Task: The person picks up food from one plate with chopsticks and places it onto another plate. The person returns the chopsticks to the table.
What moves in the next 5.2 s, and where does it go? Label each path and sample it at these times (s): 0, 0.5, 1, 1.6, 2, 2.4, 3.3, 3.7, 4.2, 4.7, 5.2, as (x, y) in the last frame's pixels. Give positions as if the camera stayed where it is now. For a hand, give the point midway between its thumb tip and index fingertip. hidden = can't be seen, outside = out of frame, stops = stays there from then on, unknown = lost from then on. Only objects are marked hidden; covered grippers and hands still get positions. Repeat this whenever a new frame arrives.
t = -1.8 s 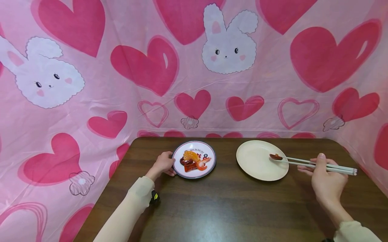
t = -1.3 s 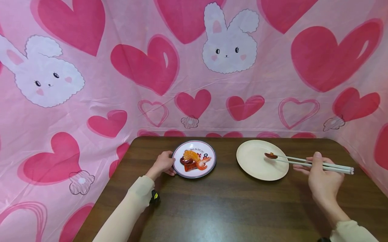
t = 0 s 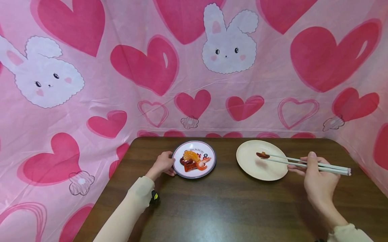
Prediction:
round brown food piece: (263, 155) (257, 155) (252, 156) (246, 157) (241, 157) (237, 158) (229, 154) (226, 154) (222, 153) (219, 152) (215, 151)
pair of pale green chopsticks: (307, 164) (303, 165) (299, 165) (292, 165) (282, 164) (278, 163) (268, 158) (262, 156) (255, 154) (249, 152) (244, 150)
right hand: (308, 155) (304, 155) (300, 156) (293, 156) (284, 156) (279, 155) (269, 150) (264, 149) (257, 147) (251, 145) (246, 143)

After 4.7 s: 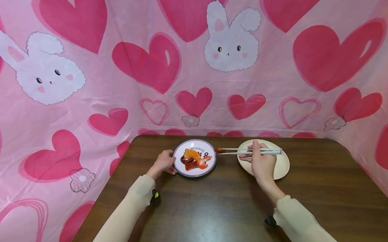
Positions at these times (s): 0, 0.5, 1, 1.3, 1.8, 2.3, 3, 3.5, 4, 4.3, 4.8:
round brown food piece: (220, 151) (217, 149) (211, 148) (209, 149) (206, 151) (204, 150) stops
pair of pale green chopsticks: (250, 151) (246, 149) (239, 147) (236, 147) (230, 147) (226, 147) (224, 148) (225, 149) (226, 150) stops
right hand: (252, 144) (248, 142) (241, 139) (237, 139) (230, 140) (224, 140) (222, 141) (222, 141) (225, 143) (226, 145) (227, 146)

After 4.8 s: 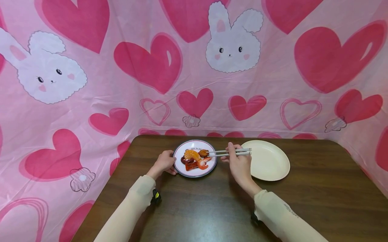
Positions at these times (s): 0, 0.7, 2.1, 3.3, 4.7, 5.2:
pair of pale green chopsticks: (229, 153) (232, 152) (240, 153) (247, 158) (248, 174) (240, 184)
right hand: (227, 147) (231, 146) (241, 146) (250, 151) (242, 172) (233, 185)

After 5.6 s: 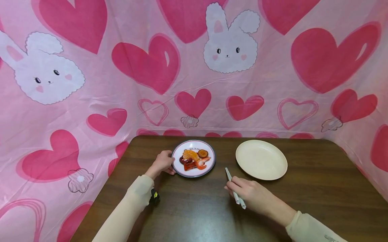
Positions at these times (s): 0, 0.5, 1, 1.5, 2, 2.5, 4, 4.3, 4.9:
pair of pale green chopsticks: (234, 188) (232, 191) (231, 191) (230, 193) stops
right hand: (228, 191) (228, 197) (231, 201) (231, 202) (230, 203) stops

